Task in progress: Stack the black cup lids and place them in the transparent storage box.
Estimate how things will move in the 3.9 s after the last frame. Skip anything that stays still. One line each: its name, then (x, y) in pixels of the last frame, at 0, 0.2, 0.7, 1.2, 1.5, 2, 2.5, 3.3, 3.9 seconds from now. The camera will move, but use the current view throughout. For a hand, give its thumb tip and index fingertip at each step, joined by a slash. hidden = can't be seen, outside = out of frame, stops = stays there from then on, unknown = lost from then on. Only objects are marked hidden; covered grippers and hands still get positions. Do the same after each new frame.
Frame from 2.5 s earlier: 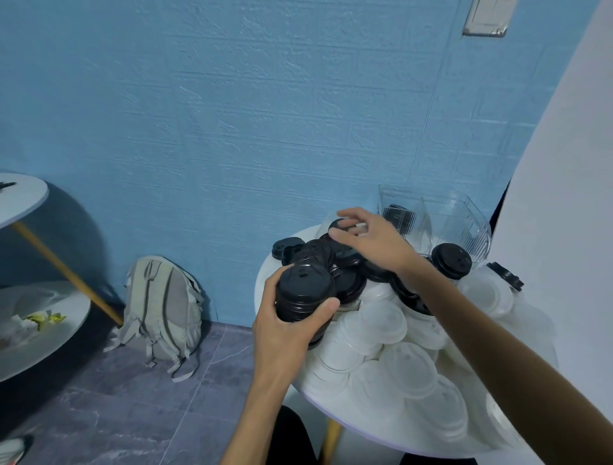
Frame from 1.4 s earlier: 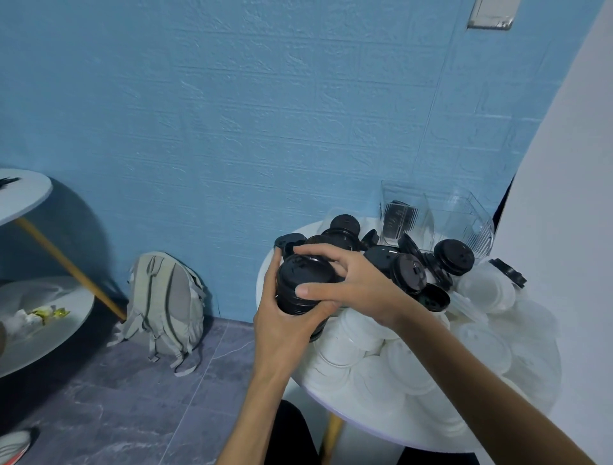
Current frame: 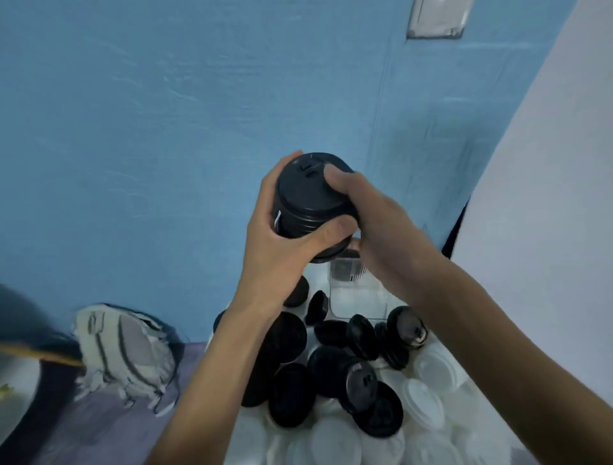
tall stack of black cup lids: (314, 206) (344, 64) outside (377, 93) (370, 179) (361, 218) (354, 222) (357, 226) (362, 232)
left hand: (351, 229)/(307, 160) (333, 16)/(329, 34) outside (365, 65)/(367, 89) (363, 158)/(359, 169) (351, 209)/(354, 211) (345, 218)/(342, 212) (349, 224)/(343, 215) (356, 231)/(348, 219)
right hand: (328, 173)/(308, 182) (357, 30)/(333, 53) outside (406, 72)/(388, 82) (384, 172)/(379, 173) (369, 204)/(370, 214) (361, 216)/(360, 218) (363, 223)/(366, 222) (368, 227)/(374, 227)

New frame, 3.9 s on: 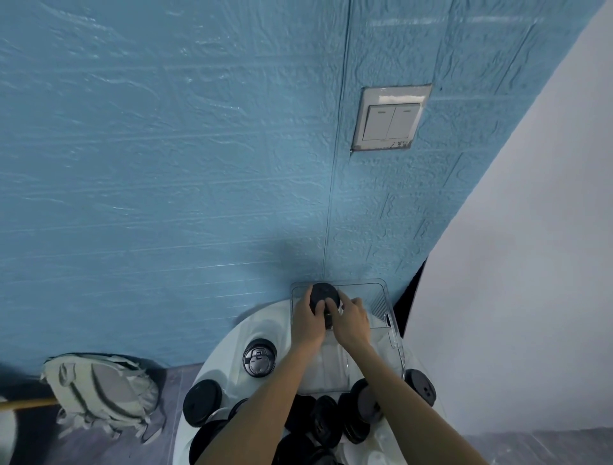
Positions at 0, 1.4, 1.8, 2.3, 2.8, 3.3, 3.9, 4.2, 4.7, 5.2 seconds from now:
left hand: (319, 301)/(311, 283) (237, 458)/(223, 386) outside outside outside outside outside outside outside outside
right hand: (330, 298)/(337, 290) outside/(287, 402) outside outside outside/(329, 444) outside outside outside/(336, 458) outside outside

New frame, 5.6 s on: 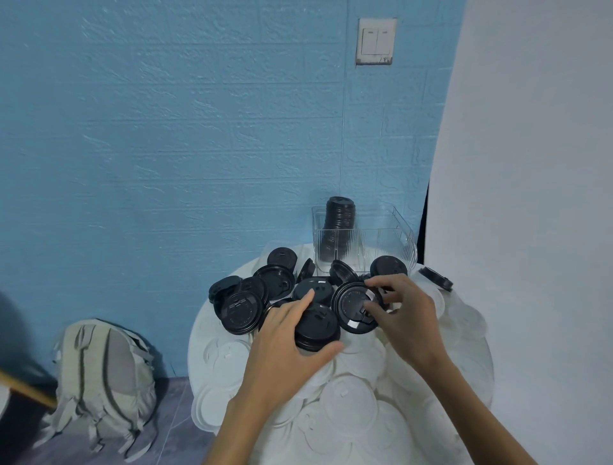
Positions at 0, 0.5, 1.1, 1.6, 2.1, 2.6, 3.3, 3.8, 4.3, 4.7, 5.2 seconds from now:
short stack of black cup lids: (315, 328) (319, 325) (321, 324) (303, 322) (306, 322) (300, 328) (283, 321) (286, 319) (301, 321) (297, 318) (297, 315)
black cup lid: (358, 307) (337, 307) (322, 316) (304, 320) (306, 318) (300, 325) hidden hidden hidden hidden hidden
black cup lid: (314, 291) (314, 291) (314, 291) (314, 291) (314, 291) (314, 291) (312, 287) (300, 301) (301, 316) hidden hidden
black cup lid: (344, 271) (344, 271) (344, 271) (344, 271) (344, 271) (344, 271) (344, 271) (344, 271) (344, 271) (341, 274) (324, 285)
left hand: (341, 345)/(312, 287) (354, 349)/(306, 270) (353, 349)/(319, 284) (323, 338)/(312, 291) (335, 342)/(305, 282) (331, 347)/(305, 299) (313, 337)/(284, 295) (318, 334)/(283, 280) (328, 335)/(304, 286) (335, 333)/(304, 293) (335, 333)/(299, 278)
right hand: (365, 305)/(365, 283) (342, 315)/(332, 301) (323, 323)/(323, 303) (306, 324)/(310, 295) (303, 326)/(304, 292) (297, 335)/(303, 291) (298, 297)/(307, 269) (288, 322)/(286, 287) (296, 342)/(295, 301) (326, 290)/(337, 268) (322, 268)/(318, 253)

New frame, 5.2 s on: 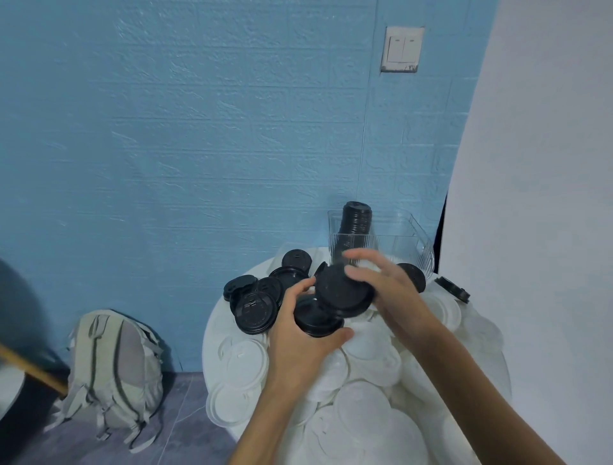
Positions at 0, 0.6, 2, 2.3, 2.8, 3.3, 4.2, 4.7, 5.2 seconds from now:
short stack of black cup lids: (316, 317) (331, 321) (329, 313) (329, 315) (328, 311) (328, 309) (341, 312) stops
black cup lid: (344, 290) (331, 315) hidden hidden hidden hidden hidden hidden hidden
black cup lid: (411, 277) (411, 277) (342, 278) (332, 300) (329, 304) hidden hidden hidden hidden
black cup lid: (394, 297) (394, 297) (394, 297) (394, 297) (394, 297) (394, 284) (349, 304) (357, 309) hidden
left hand: (353, 339)/(319, 281) (373, 346)/(334, 284) (366, 332)/(321, 274) (369, 330)/(327, 276) (364, 331)/(331, 292) (358, 331)/(327, 292) (378, 343)/(335, 272) (382, 337)/(349, 286) (375, 337)/(346, 288)
right hand: (343, 272)/(340, 257) (322, 312)/(325, 295) (357, 300)/(353, 282) (358, 318)/(345, 305) (356, 312)/(347, 305) (389, 287)/(396, 293) (348, 280)/(342, 280) (351, 286)/(347, 288) (439, 267)/(447, 257)

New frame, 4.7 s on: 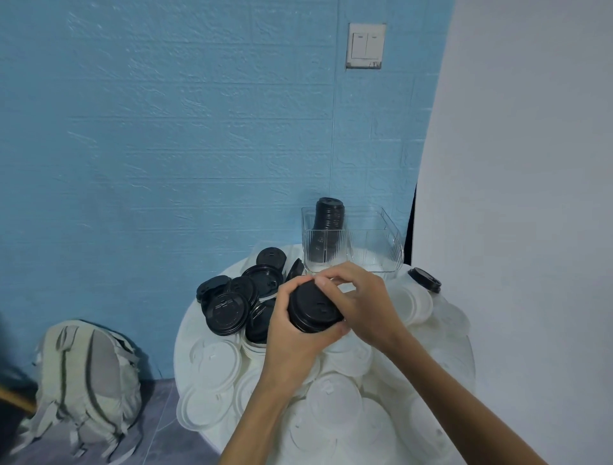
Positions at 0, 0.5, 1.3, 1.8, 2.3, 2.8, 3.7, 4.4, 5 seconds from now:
short stack of black cup lids: (315, 308) (313, 305) (319, 299) (320, 302) (284, 310) (248, 318) (173, 327) (194, 325) (192, 323)
black cup lid: (424, 280) (424, 280) (428, 268) (409, 246) (283, 302) (222, 317) hidden hidden hidden
black cup lid: (227, 313) (227, 313) (227, 313) (227, 313) (227, 313) (227, 313) (233, 307) (207, 311) hidden
left hand: (349, 329)/(316, 281) (343, 329)/(314, 282) (348, 325)/(320, 277) (352, 328)/(321, 279) (316, 327)/(283, 276) (284, 336)/(248, 294) (205, 341)/(168, 306) (229, 338)/(190, 292) (226, 333)/(188, 299)
right hand: (318, 281)/(314, 283) (406, 258)/(414, 248) (412, 272)/(422, 260) (385, 255)/(400, 229) (279, 327)/(278, 279) (255, 295)/(252, 275) (213, 331)/(214, 289) (188, 337)/(187, 294) (241, 302)/(251, 279)

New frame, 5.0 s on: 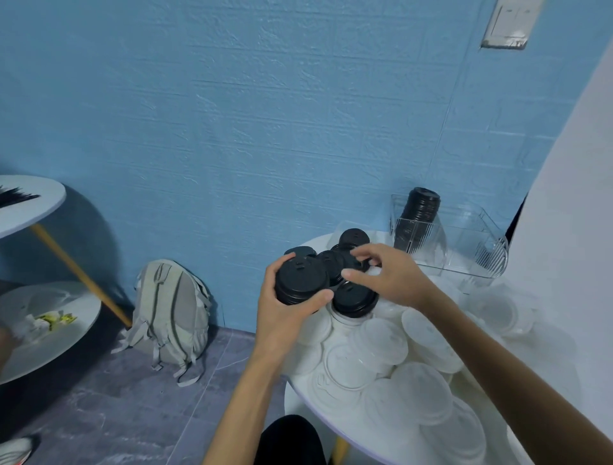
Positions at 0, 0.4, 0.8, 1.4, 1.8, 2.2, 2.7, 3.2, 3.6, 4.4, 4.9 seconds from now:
short stack of black cup lids: (302, 281) (301, 281) (307, 282) (329, 284) (326, 283) (316, 279) (318, 279) (318, 281) (331, 280) (349, 282) (353, 281)
black cup lid: (354, 295) (352, 293) (357, 288) (333, 274) (327, 276) hidden hidden hidden hidden hidden hidden
black cup lid: (354, 306) (354, 306) (354, 306) (354, 306) (354, 306) (359, 300) (357, 298) (367, 280) (379, 263) (354, 272) (357, 275)
left hand: (331, 298)/(300, 259) (330, 300)/(300, 258) (334, 301)/(305, 260) (358, 309)/(324, 252) (355, 304)/(327, 260) (345, 297)/(316, 256) (348, 297)/(316, 257) (349, 296)/(316, 255) (359, 304)/(331, 258) (384, 313)/(338, 242) (380, 306)/(353, 258)
right hand: (343, 273)/(350, 253) (342, 309)/(349, 279) (344, 295)/(355, 272) (330, 294)/(332, 255) (341, 282)/(335, 255) (348, 320)/(350, 273) (355, 321)/(352, 273) (364, 309)/(361, 256) (375, 295)/(369, 237) (341, 303)/(337, 248) (352, 287)/(350, 255)

